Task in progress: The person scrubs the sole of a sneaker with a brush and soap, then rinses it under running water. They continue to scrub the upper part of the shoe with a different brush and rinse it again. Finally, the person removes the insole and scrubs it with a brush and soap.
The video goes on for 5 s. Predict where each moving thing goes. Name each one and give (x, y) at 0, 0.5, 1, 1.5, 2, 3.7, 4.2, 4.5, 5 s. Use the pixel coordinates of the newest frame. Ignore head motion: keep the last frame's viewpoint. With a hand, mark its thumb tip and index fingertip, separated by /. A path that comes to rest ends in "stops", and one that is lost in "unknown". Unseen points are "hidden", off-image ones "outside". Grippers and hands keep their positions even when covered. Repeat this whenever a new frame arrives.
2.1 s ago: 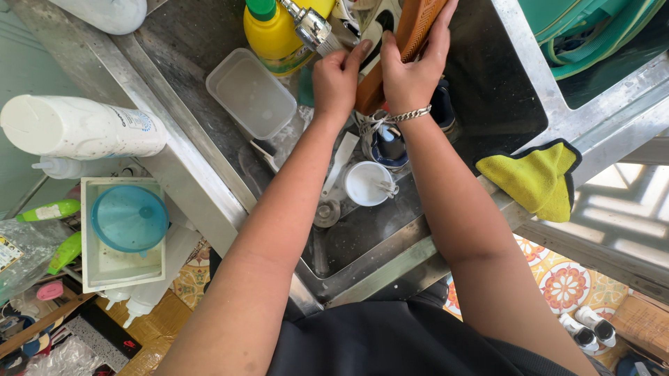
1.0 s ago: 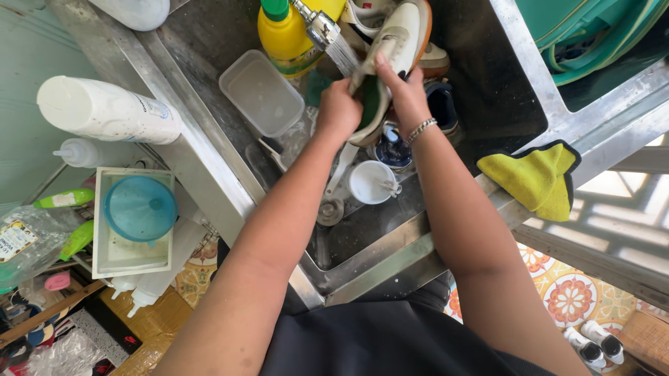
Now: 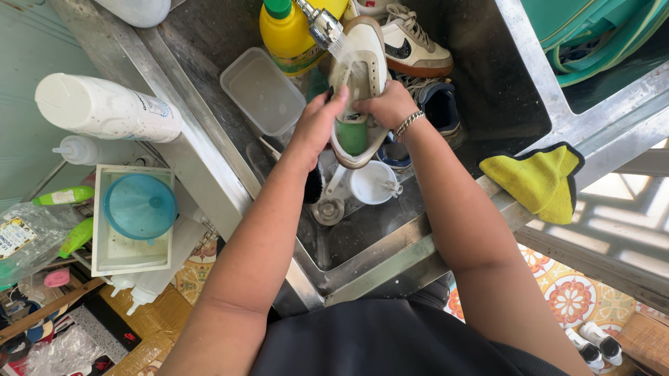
cream sneaker with brown gum sole: (358, 89) (433, 69) (438, 118) stops
grey insole with green underside: (329, 73) (329, 73) (329, 73) (343, 78) (323, 82) (459, 39) (472, 41) (462, 42) (431, 20)
left hand: (344, 86)/(347, 88) (350, 110)/(341, 98) (340, 107)/(322, 88) (323, 93)/(319, 76) (306, 82)/(299, 67) unknown
right hand: (358, 104)/(365, 90) (425, 80)/(466, 52) (358, 77)/(360, 51) (358, 82)/(351, 62) (328, 114)/(333, 72) (442, 44)/(451, 45) (450, 36)/(456, 39) (448, 34)/(455, 35) (443, 38)/(452, 40)

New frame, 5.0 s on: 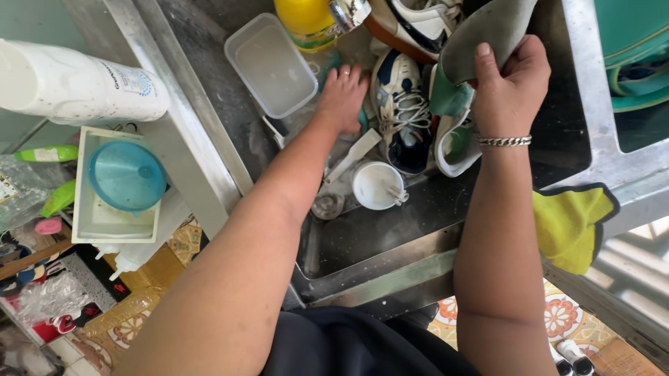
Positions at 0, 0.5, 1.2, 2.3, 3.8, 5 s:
grey insole with green underside: (479, 47) (475, 50) (274, 213) (254, 243) stops
teal green insole: (332, 71) (330, 105) stops
white-handled scrub brush: (354, 154) (354, 154) (354, 154) (354, 154) (326, 143) (378, 180)
left hand: (351, 124)/(360, 83) (340, 152)/(347, 132) (273, 232)/(277, 213) (254, 282)/(252, 228) (255, 285)/(242, 237) (254, 282)/(248, 233)
right hand: (485, 43)/(495, 48) (487, 45)/(496, 47) (330, 139)/(338, 136) (258, 158)/(259, 144) (342, 170)/(348, 159) (372, 201)/(386, 187)

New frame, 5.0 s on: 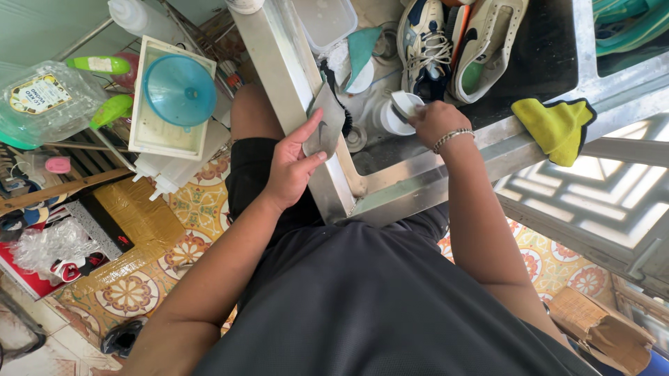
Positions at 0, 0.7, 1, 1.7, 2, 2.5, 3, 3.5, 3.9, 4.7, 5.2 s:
grey insole with green underside: (325, 123) (332, 129) (344, 155) (356, 161) (356, 145) (358, 163) (359, 164) (363, 152) (357, 168) stops
white-handled scrub brush: (410, 108) (428, 98) (450, 179) (381, 173) (386, 169) (390, 168) (384, 175) (372, 183) (388, 165) (383, 174) (382, 178)
left hand: (324, 156)/(321, 112) (331, 157)/(329, 115) (343, 174)/(350, 140) (360, 180)/(361, 144) (359, 181)/(359, 145) (358, 183)/(360, 146) (358, 183)/(361, 145) (357, 185)/(362, 147) (356, 188)/(360, 150) stops
right hand: (409, 117)/(418, 111) (430, 120)/(436, 103) (438, 194)/(462, 147) (377, 184)/(379, 158) (381, 183)/(383, 156) (381, 184)/(382, 157) (379, 188)/(379, 161) (378, 191)/(376, 165) (380, 183)/(380, 158) (377, 191)/(376, 165) (377, 195)/(375, 168)

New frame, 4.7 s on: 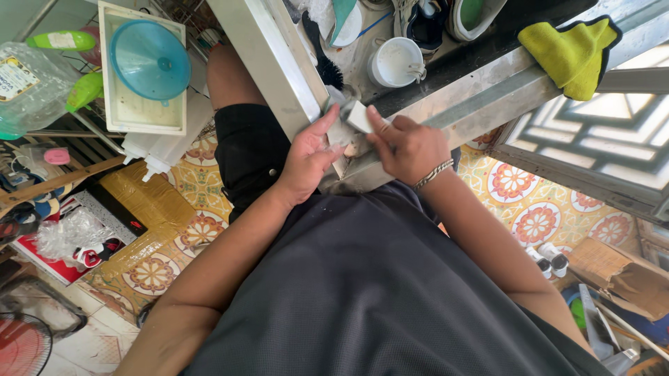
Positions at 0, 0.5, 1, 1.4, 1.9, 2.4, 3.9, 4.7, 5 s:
grey insole with green underside: (341, 123) (341, 125) (342, 113) (345, 120) (345, 123) (335, 137) (351, 115) (348, 118) (344, 131)
white-handled scrub brush: (366, 123) (364, 128) (364, 137) (354, 148) (392, 90) hidden (351, 136) (348, 137) (354, 133)
left hand: (341, 149)/(340, 107) (340, 149)/(342, 107) (337, 147)/(342, 109) (336, 149)/(344, 107) (339, 149)/(344, 110) (329, 150)/(329, 122) (341, 154)/(343, 112) stops
right hand: (364, 147)/(360, 118) (365, 152)/(359, 121) (367, 156)/(360, 127) (368, 159)/(357, 132) (398, 107)/(392, 79) (396, 68)/(403, 61) (363, 153)/(356, 125) stops

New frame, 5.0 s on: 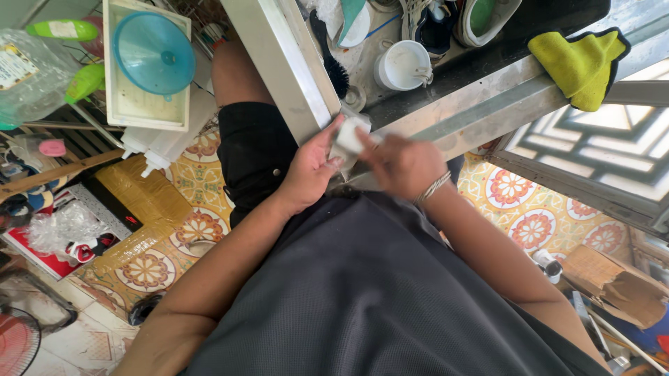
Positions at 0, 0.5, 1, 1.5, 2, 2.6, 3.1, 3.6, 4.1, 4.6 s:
white-handled scrub brush: (358, 139) (344, 158) (346, 154) (352, 144) (366, 126) (348, 146) (346, 151) (358, 134) (368, 128) (364, 120)
right hand: (362, 158)/(355, 131) (359, 168)/(349, 142) (361, 164)/(352, 135) (368, 155)/(361, 126) (371, 146)/(367, 117) (364, 158)/(355, 130) (362, 161)/(353, 132) (367, 152)/(362, 123) (369, 150)/(365, 120) (361, 145)/(356, 117)

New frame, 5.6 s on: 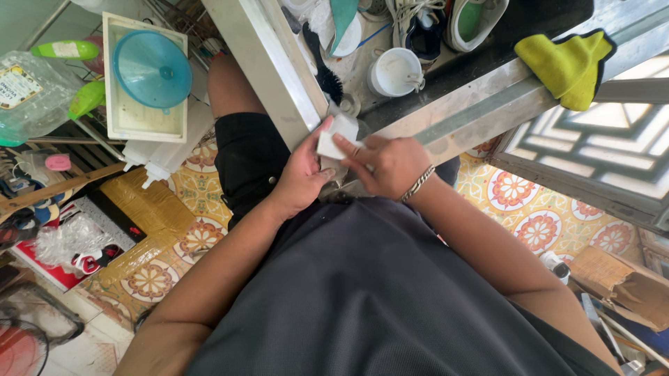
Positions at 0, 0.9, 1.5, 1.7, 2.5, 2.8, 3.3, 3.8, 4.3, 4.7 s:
grey insole with green underside: (342, 129) (338, 149) (334, 150) (336, 151) (361, 118) (345, 108) (292, 121) (315, 153) (342, 145) (348, 133)
white-handled scrub brush: (340, 147) (357, 118) (352, 129) (357, 131) (421, 92) (393, 100) (402, 62) (382, 92) (357, 131) (342, 156)
left hand: (333, 175)/(331, 120) (334, 176)/(330, 120) (335, 175)/(327, 120) (334, 173)/(326, 120) (348, 177)/(343, 117) (322, 105)/(329, 84) (267, 135)/(260, 142) (300, 176)/(309, 150) (345, 162)/(341, 118) (343, 166)/(340, 121)
right hand: (354, 158)/(343, 134) (359, 139)/(347, 115) (357, 151)/(348, 125) (358, 153)/(350, 126) (374, 115)/(384, 120) (367, 140)/(365, 112) (406, 80)/(413, 50) (391, 84)/(397, 69) (364, 154)/(358, 124) (364, 166)/(354, 135)

